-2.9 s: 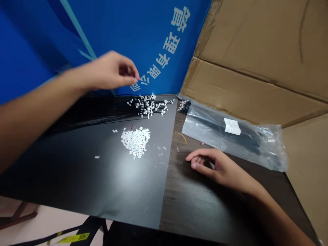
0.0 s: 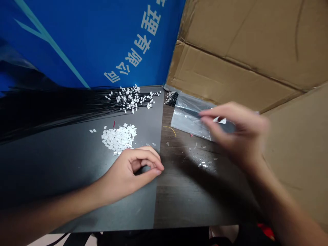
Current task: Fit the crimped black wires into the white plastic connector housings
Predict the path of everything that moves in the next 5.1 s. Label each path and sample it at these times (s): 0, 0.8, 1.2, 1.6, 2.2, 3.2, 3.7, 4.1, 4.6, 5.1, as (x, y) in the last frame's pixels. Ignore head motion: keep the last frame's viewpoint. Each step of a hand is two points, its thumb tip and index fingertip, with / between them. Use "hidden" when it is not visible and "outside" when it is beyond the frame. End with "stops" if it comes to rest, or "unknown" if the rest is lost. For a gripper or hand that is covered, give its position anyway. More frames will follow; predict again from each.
crimped black wire: (201, 118) (164, 169) (164, 169) (165, 167) (166, 167) (164, 169) (166, 168) stops
left hand: (162, 171)/(163, 174) (158, 173)/(165, 177) (160, 173)/(163, 173) (166, 174)/(165, 167) (159, 173)/(160, 174) (162, 174)/(165, 173) (166, 171)/(166, 170) (166, 166)/(165, 165) (161, 164)/(152, 171) (162, 163)/(160, 167)
right hand: (192, 121)/(193, 114) (165, 168)/(166, 158) (164, 170)/(163, 164) (164, 171)/(166, 164) (158, 174)/(167, 160) (168, 173)/(162, 171) (167, 169)/(166, 172) (164, 174)/(168, 175) (158, 179)/(169, 175) (158, 177)/(169, 176)

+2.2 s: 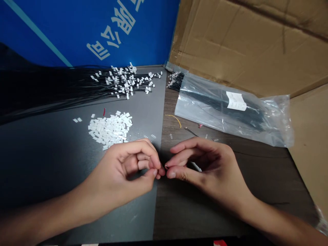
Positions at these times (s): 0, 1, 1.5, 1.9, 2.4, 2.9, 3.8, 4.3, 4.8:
left hand: (158, 174)/(158, 176) (163, 174)/(166, 174) (168, 171)/(168, 171) (168, 164)/(166, 163) (161, 162)/(149, 170) (162, 161)/(160, 165) (172, 171)/(169, 165) (169, 171)/(167, 170) (168, 169)/(174, 171)
right hand: (155, 179)/(169, 159) (170, 174)/(162, 172) (169, 169)/(167, 174) (165, 175)/(169, 178) (156, 184)/(171, 178) (156, 182)/(171, 180) (170, 170)/(170, 177) (171, 172)/(171, 179) (172, 173)/(172, 182)

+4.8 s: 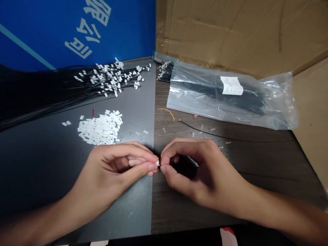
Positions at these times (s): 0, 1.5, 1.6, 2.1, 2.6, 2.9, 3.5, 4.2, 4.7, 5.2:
crimped black wire: (160, 165) (194, 173) (195, 174) hidden hidden hidden hidden hidden hidden hidden
crimped black wire: (219, 136) (219, 136) (219, 136) (182, 121) (183, 125) (183, 126) (181, 132) (246, 154) (238, 156) (163, 161)
left hand: (159, 165)/(164, 166) (158, 166)/(163, 168) (157, 171)/(159, 172) unknown
right hand: (163, 169)/(163, 177) (144, 177)/(155, 179) (144, 180)/(154, 179) (186, 124)/(183, 123) (186, 123)/(184, 129) (187, 124)/(185, 130) (185, 130)/(183, 135) (168, 154)/(168, 162) (170, 153)/(167, 163) (171, 160)/(165, 163)

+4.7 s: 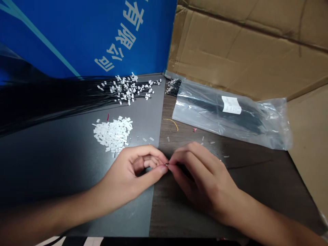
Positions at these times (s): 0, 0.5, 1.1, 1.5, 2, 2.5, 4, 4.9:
crimped black wire: (233, 168) (167, 166) (197, 174) (194, 169) (197, 170) (198, 174) (170, 170) (172, 168)
white connector housing: hidden hidden (166, 166) (165, 164) (163, 160) (163, 161) (167, 170) (164, 161)
left hand: (170, 170)/(167, 170) (169, 173)/(167, 172) (167, 170)/(169, 172) (168, 169)/(167, 170) (167, 167)/(164, 164) (167, 167)/(166, 167) (169, 172)/(167, 174) (171, 165)/(167, 162)
right hand: (174, 160)/(170, 169) (175, 166)/(168, 169) (172, 168)/(169, 173) (167, 165)/(167, 173) (172, 163)/(171, 170) (172, 166)/(169, 172) (171, 174)/(171, 181) (164, 178)/(173, 178)

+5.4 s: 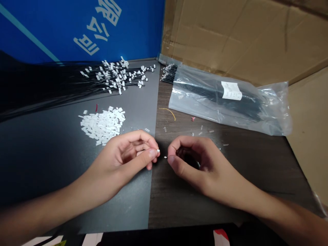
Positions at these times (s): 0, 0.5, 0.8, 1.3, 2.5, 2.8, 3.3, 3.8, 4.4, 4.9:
white connector housing: (158, 151) (157, 150) (158, 157) (158, 158) (164, 158) (164, 159) (164, 159) (164, 160) (164, 164) (161, 160)
left hand: (164, 153)/(158, 157) (164, 154)/(160, 152) (162, 161)/(157, 160) (163, 165)/(158, 159) (170, 167)/(166, 160) (168, 164)/(167, 161) (167, 163)/(167, 165) (160, 161)/(170, 165) (164, 162)/(174, 165) (161, 161)/(166, 163)
right hand: (164, 167)/(170, 168) (164, 167)/(170, 167) (165, 168)/(172, 169) (164, 169)/(171, 169) (168, 164)/(168, 169) (169, 164)/(167, 170) (164, 170)/(168, 172) (156, 173)/(171, 171) (153, 177)/(172, 174) (149, 174)/(164, 169)

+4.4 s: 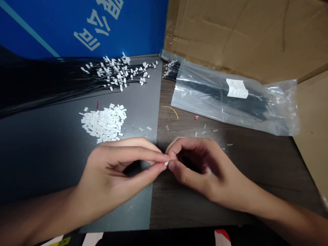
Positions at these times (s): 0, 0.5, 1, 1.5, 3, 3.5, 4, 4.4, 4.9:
crimped black wire: (169, 163) (167, 160) hidden outside hidden hidden hidden hidden hidden
white connector housing: (167, 163) (164, 160) hidden (23, 40) hidden hidden hidden hidden hidden
white connector housing: hidden hidden hidden hidden hidden (163, 148) (159, 144) stops
pair of crimped black wires: hidden hidden hidden hidden hidden (176, 113) (167, 133) (163, 139) (162, 141)
left hand: (166, 161)/(178, 165) (164, 161)/(169, 163) unknown
right hand: (156, 177)/(175, 175) (151, 174)/(166, 169) (182, 120)/(182, 130) (160, 82)/(164, 75) unknown

